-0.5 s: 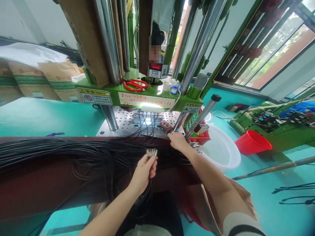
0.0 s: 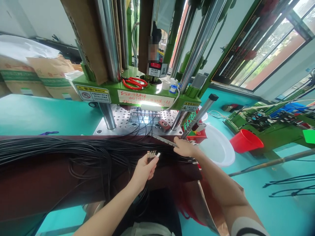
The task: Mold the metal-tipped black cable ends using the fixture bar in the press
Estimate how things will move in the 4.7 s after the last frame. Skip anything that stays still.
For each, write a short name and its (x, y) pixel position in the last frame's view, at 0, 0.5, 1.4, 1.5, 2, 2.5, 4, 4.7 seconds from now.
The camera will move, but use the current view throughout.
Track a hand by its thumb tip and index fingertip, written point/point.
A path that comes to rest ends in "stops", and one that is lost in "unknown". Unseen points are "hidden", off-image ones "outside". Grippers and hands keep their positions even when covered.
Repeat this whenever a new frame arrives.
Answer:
metal fixture bar: (165, 141) (174, 147) (174, 149) (173, 149) (165, 148) (167, 149) (162, 153) (162, 154)
bunch of metal-tipped black cables: (146, 172) (159, 175) (157, 174) (157, 174) (154, 177) (154, 179) (151, 180) (149, 180)
left hand: (160, 157)/(155, 160) (174, 165)/(172, 169) unknown
right hand: (177, 148)/(174, 145) (181, 158)/(175, 152) (179, 160)/(176, 153) (179, 161)/(175, 153) (174, 164)/(171, 155) (175, 163)/(171, 155) (172, 165)/(168, 158) (172, 165)/(167, 159)

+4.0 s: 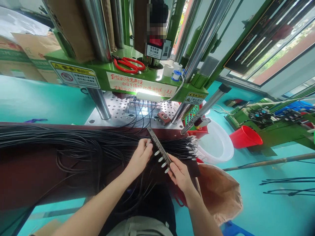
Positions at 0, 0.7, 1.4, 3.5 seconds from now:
metal fixture bar: (160, 148) (159, 149) (159, 147) (170, 139)
bunch of metal-tipped black cables: (147, 174) (144, 175) (144, 174) (156, 155)
left hand: (153, 145)/(152, 148) (155, 148)/(150, 157) (151, 142)/(145, 152) (145, 126)/(136, 124)
right hand: (170, 162)/(166, 153) (171, 162)/(165, 154) (170, 161)/(166, 153) (146, 104)/(146, 104)

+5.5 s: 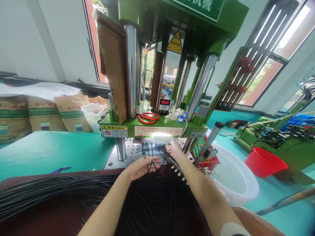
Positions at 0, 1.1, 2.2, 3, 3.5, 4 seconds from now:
metal fixture bar: (179, 168) (179, 168) (179, 168) (179, 168) (179, 168) (181, 175)
metal fixture bar: (155, 147) (138, 160) (140, 162) (137, 165) stops
bunch of metal-tipped black cables: (170, 191) (170, 191) (170, 191) (170, 191) (170, 191) (181, 211)
bunch of metal-tipped black cables: (153, 163) (139, 190) (139, 196) hidden hidden hidden
left hand: (155, 157)/(160, 161) (150, 186)/(148, 198) (141, 186)/(147, 184) unknown
right hand: (167, 136)/(166, 139) (161, 150)/(160, 154) (155, 163)/(153, 161) (155, 197)/(160, 188) (153, 206)/(156, 192) (199, 185)/(192, 182)

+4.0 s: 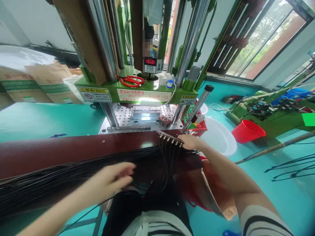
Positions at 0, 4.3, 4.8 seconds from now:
bunch of metal-tipped black cables: (168, 161) (151, 131) (152, 131)
left hand: (131, 176)/(133, 166) (137, 114)/(138, 112) (138, 115)/(140, 114)
right hand: (185, 144)/(179, 142) (157, 115)/(157, 116) (154, 113)/(154, 113)

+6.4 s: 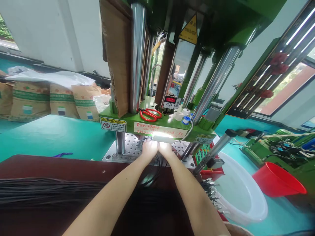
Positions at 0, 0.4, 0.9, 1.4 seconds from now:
left hand: (156, 143)/(156, 145) (147, 143)/(147, 140) (156, 144)/(155, 142) (156, 146)/(156, 143)

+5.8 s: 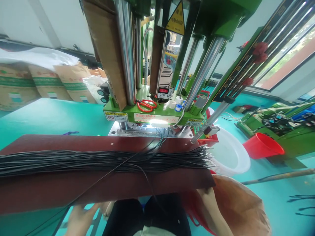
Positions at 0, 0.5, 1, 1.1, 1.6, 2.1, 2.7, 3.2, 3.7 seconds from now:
metal fixture bar: (136, 132) (136, 132) (140, 133) (142, 134) (170, 143) (199, 149) stops
bunch of metal-tipped black cables: hidden hidden hidden hidden hidden (168, 158) (182, 157) (170, 157) (183, 188)

